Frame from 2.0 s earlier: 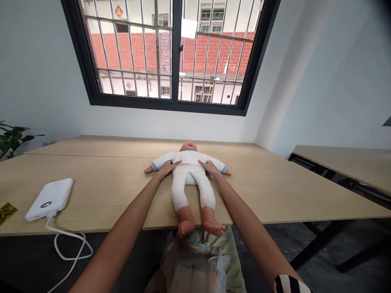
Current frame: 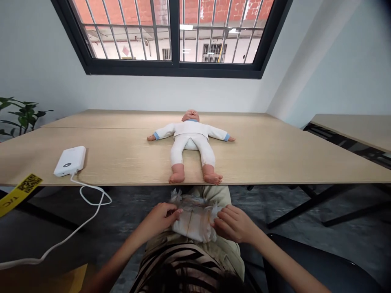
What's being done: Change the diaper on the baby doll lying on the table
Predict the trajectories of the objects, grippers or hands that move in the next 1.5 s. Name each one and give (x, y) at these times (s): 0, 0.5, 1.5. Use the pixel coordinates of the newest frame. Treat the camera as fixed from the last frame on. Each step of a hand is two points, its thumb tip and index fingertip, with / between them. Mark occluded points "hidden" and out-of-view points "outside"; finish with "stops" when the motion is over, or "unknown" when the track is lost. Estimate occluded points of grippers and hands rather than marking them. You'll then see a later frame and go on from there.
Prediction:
white disposable diaper: (194, 219) (198, 221) (208, 232)
left hand: (184, 211)/(177, 223) (189, 219)/(183, 207) (189, 209)/(185, 212)
right hand: (215, 219)/(216, 220) (197, 202)/(201, 202) (197, 209)/(195, 209)

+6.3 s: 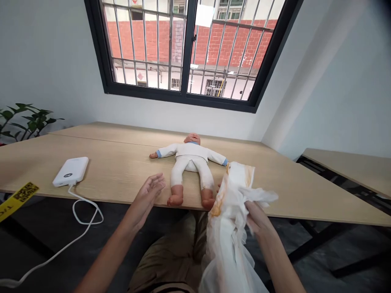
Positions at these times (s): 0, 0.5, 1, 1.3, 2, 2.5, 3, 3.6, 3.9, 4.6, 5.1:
baby doll in white outfit: (192, 155) (191, 156) (192, 155) (193, 155) (200, 148) (199, 151) (197, 150) (196, 149) (196, 149) (197, 145) (198, 150)
white disposable diaper: (229, 228) (223, 223) (217, 218) (237, 222) (211, 206) (196, 197) (196, 198) (196, 199) (195, 190) (194, 188) (196, 193)
left hand: (166, 181)/(164, 176) (180, 178)/(178, 179) (187, 170)/(198, 172) (192, 159)/(202, 159) (202, 127)/(213, 128) (200, 129)/(212, 130) (197, 129)/(210, 132) (194, 126)/(208, 129) (195, 126)/(209, 129) (195, 117)/(209, 120) (197, 128)/(211, 131)

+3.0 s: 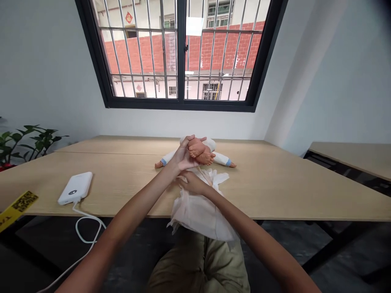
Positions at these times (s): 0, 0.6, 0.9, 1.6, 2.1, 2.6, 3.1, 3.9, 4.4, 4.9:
white disposable diaper: (200, 207) (202, 207) (199, 198) (198, 195) (201, 200) (204, 206) (198, 199) (195, 190) stops
left hand: (195, 136)/(208, 137) (192, 133)/(206, 135) (193, 132)/(207, 134) (191, 124)/(206, 125) (195, 134)/(209, 136) (191, 173)/(205, 171) (190, 179)/(201, 185) (188, 181)/(198, 187) unknown
right hand: (177, 179)/(171, 177) (182, 179)/(180, 176) (182, 176)/(184, 171) (182, 174)/(190, 166) unknown

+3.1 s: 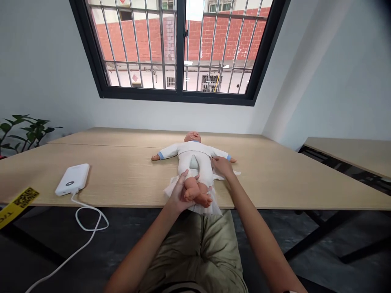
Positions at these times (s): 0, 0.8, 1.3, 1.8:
white disposable diaper: (197, 190) (194, 182) stops
right hand: (218, 160)/(216, 161) (212, 170)/(211, 164) (206, 175)/(201, 171) (211, 165)/(209, 165)

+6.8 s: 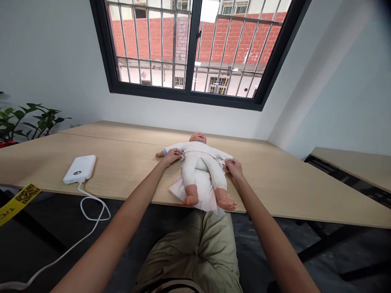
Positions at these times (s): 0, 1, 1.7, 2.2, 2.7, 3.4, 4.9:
white disposable diaper: (202, 181) (202, 182) (202, 182) (202, 182) (202, 182) (202, 182) (200, 159)
left hand: (182, 158)/(182, 154) (179, 158)/(183, 156) (179, 160)/(181, 158) (178, 157)/(180, 159) (182, 155)/(181, 157) (173, 158)/(171, 157) (194, 155)/(191, 157)
right hand: (225, 161)/(226, 161) (224, 162)/(225, 161) (224, 161)/(226, 161) (224, 162)/(226, 161) (224, 161)/(226, 161) (229, 164)/(230, 165) (212, 144)/(213, 150)

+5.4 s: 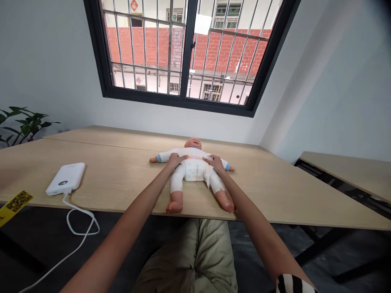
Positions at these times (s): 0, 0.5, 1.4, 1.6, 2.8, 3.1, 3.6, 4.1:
left hand: (187, 156)/(182, 158) (214, 174)/(215, 167) (212, 171)/(210, 168) (211, 168)/(207, 168) (206, 163)/(205, 163) (207, 162)/(208, 162) (209, 162)/(206, 164) (202, 158)/(199, 161)
right hand: (203, 159)/(207, 160) (217, 169)/(221, 173) (218, 168)/(219, 171) (224, 164)/(223, 167) (213, 158)/(214, 161) (214, 157)/(214, 161) (206, 159)/(206, 162) (205, 159)/(204, 160)

